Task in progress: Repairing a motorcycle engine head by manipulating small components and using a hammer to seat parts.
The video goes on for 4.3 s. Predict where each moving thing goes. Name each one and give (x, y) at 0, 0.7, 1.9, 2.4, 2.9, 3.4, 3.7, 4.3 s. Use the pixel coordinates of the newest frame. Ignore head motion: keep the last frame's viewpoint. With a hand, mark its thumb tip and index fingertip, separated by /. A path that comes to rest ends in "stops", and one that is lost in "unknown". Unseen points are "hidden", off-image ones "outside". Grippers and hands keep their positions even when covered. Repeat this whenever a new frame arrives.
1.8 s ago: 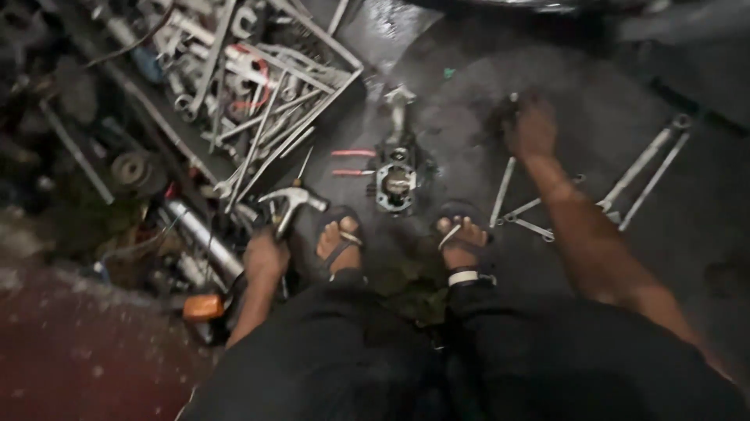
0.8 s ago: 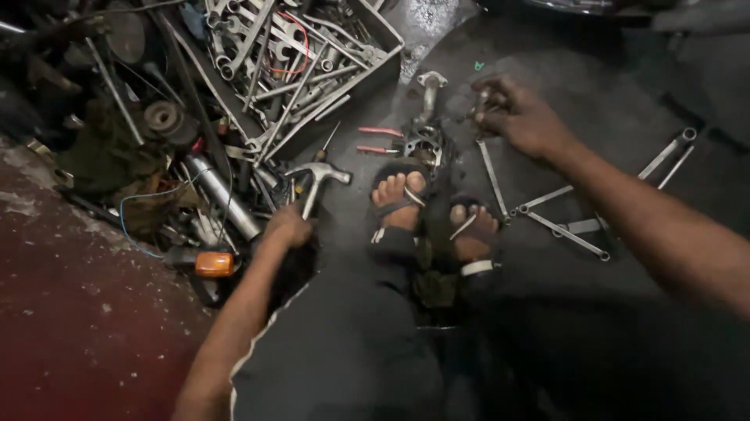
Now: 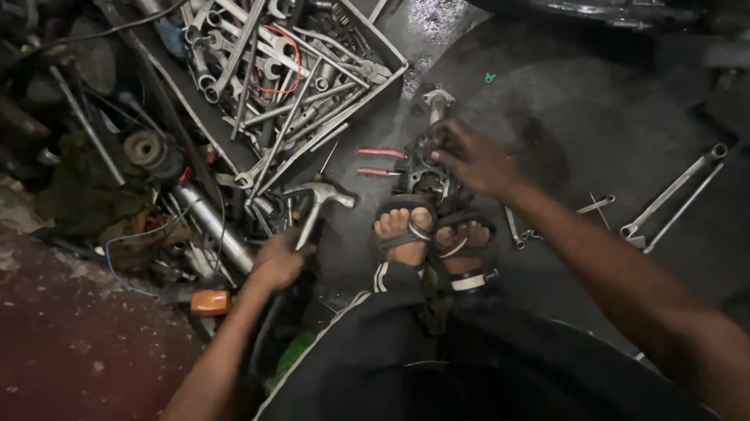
claw hammer: (307, 227) (377, 155) (409, 101) (396, 122) (382, 129) (364, 121) stops
short metal socket: (436, 145) (435, 146) (432, 140) (435, 143) (446, 129) (450, 126) (465, 107) (437, 143)
left hand: (312, 248)/(301, 236) (359, 199)/(357, 161) (396, 159)/(392, 130) (379, 166)/(361, 156) (370, 169)/(355, 159) (351, 155)/(339, 143) (352, 155)/(338, 143) (353, 160)/(341, 150)
right hand: (435, 156)/(436, 134) (430, 161)/(434, 140) (427, 156)/(432, 136) (428, 158)/(437, 137) (439, 140)/(444, 122) (445, 138)/(447, 114) (465, 115)/(464, 97) (436, 156)/(434, 128)

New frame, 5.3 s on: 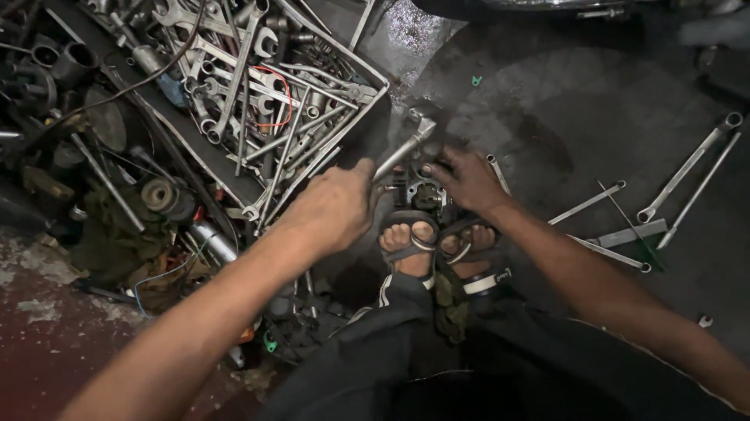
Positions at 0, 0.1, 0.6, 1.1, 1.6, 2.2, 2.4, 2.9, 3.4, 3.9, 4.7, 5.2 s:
claw hammer: (397, 154) (399, 155) (387, 138) (399, 141) (387, 128) (338, 213) (318, 268) (330, 273) stops
short metal socket: (431, 154) (431, 158) (430, 153) (432, 160) (439, 162) (436, 138) (438, 124) (460, 139) (467, 146) (460, 138) hidden hidden
left hand: (378, 189)/(362, 178) (379, 183)/(363, 176) (358, 186)/(345, 166) (376, 182)/(357, 170) (368, 178)/(352, 164) (359, 248)/(332, 244) (406, 282)/(381, 264) (416, 284)/(413, 268) (433, 165)/(427, 160) (428, 153)/(434, 146) (401, 177)/(415, 171) (417, 206)/(406, 203)
right hand: (426, 170)/(428, 157) (427, 172)/(429, 159) (425, 168)/(429, 147) (427, 175)/(429, 159) (433, 168)/(438, 150) (439, 153)/(441, 149) (447, 139)/(450, 133) (457, 167)/(444, 154) (457, 162)/(435, 149) (453, 127)/(450, 128) (468, 236)/(469, 212) (498, 202)/(523, 172)

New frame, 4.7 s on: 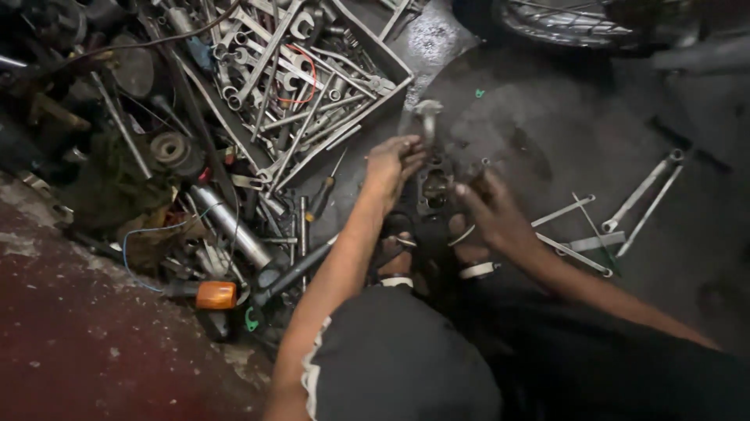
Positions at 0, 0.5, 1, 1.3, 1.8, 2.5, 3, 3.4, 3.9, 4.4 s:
engine cylinder head with intake pipe: (435, 181) (435, 181) (429, 154) (475, 178) (481, 191) (432, 182) (451, 186) (460, 183) (463, 222) (465, 220)
left hand: (405, 142)/(417, 140) (410, 178)/(399, 176) (406, 174)/(405, 171) (384, 157)/(377, 143) (387, 157)/(384, 145) (409, 158)/(401, 147) (418, 148)/(397, 144) (434, 147)/(404, 147) (448, 198)/(401, 211) (448, 213)/(433, 179)
right hand: (467, 184)/(469, 165) (483, 181)/(506, 159) (446, 168)/(450, 137) (484, 186)/(487, 156) (488, 171)/(481, 168) (466, 157)/(458, 155) (485, 172)/(477, 167) (485, 161)/(473, 154) (474, 180)/(452, 167) (483, 173)/(462, 160)

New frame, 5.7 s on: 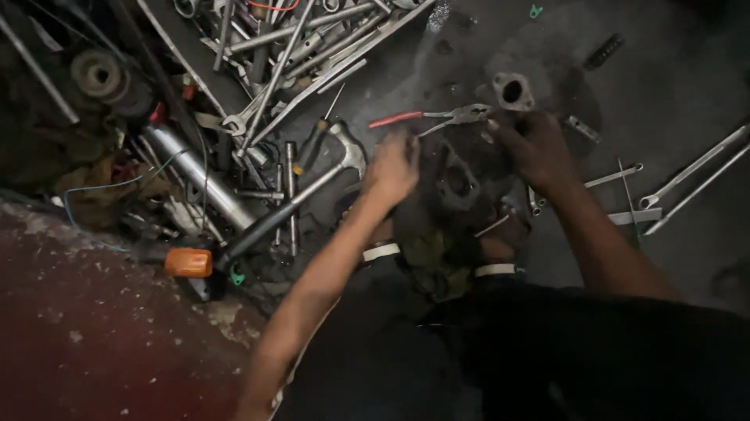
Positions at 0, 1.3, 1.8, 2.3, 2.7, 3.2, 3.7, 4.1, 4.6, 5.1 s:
engine cylinder head with intake pipe: (475, 166) (542, 146) (517, 134) (503, 133) stops
red-handled pliers: (431, 119) (444, 126) (454, 139) (483, 120) (481, 126) (482, 98) (493, 107) (495, 98) (490, 116) (482, 108)
left hand: (423, 152)/(417, 139) (435, 150)/(417, 123) (452, 193)/(446, 132) (456, 193)/(487, 139) (453, 190)/(486, 136) (452, 186)/(487, 121) (462, 191)/(497, 129) (464, 190)/(496, 121) (450, 203)/(488, 133) (447, 200)/(479, 124)
right hand: (498, 126)/(500, 123) (577, 119)/(576, 130) (522, 108)/(535, 98) (516, 112)/(537, 97) (514, 114)/(535, 90) (513, 114)/(537, 98) (513, 114)/(533, 98) (513, 117)/(534, 101) stops

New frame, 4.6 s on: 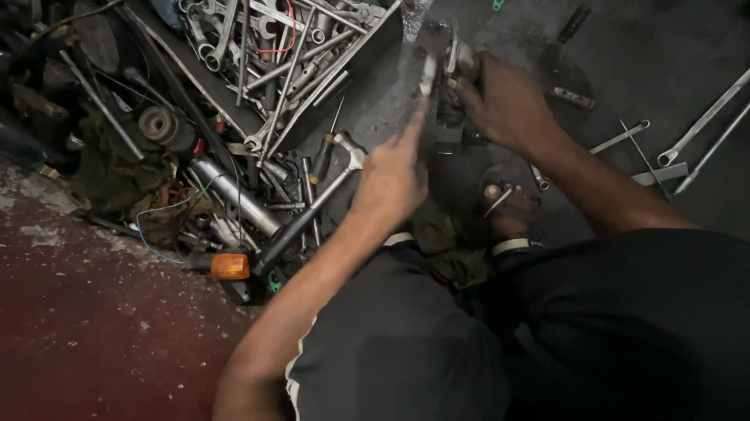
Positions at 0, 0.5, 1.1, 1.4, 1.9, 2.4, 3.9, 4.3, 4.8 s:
red-handled pliers: (427, 84) (419, 79) (426, 73) (424, 60) (431, 77) (422, 82) (414, 68) (417, 54) (422, 72)
left hand: (409, 165)/(420, 96) (406, 164)/(413, 91) (414, 163)/(422, 92) (414, 156)/(417, 78) (411, 168)/(418, 92) (407, 169)/(411, 90) (407, 164)/(404, 85) (408, 156)/(408, 73) (409, 164)/(412, 90)

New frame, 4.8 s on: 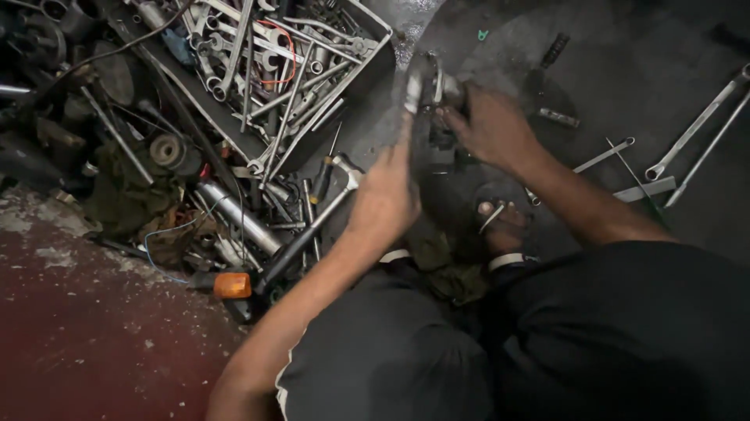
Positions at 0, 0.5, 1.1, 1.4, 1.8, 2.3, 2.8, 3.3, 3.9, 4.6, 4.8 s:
engine cylinder head with intake pipe: (444, 125) (446, 130) (446, 125) (446, 122) (446, 126) (445, 125) (447, 127) (449, 132) (449, 128) (469, 133) (454, 165)
red-handled pliers: (411, 101) (416, 112) (417, 102) (417, 93) (417, 112) (401, 137) (410, 104) (419, 129) (417, 118) (328, 154) (324, 187)
left hand: (403, 185)/(402, 117) (400, 187)/(401, 116) (406, 183)/(407, 114) (406, 182)/(404, 110) (401, 185)/(402, 119) (415, 186)/(387, 133) (403, 189)/(403, 125) (405, 194)/(403, 132) (406, 197)/(404, 134) (356, 185)/(335, 150) (397, 183)/(381, 143)
right hand: (442, 113)/(464, 96) (442, 114)/(466, 95) (443, 114)/(466, 95) (442, 111)/(465, 95) (442, 116)/(465, 97) (444, 114)/(467, 93) (444, 114)/(468, 93) (445, 116)/(469, 99) (446, 119)/(467, 98) (507, 86)/(503, 87) (491, 73)/(482, 83)

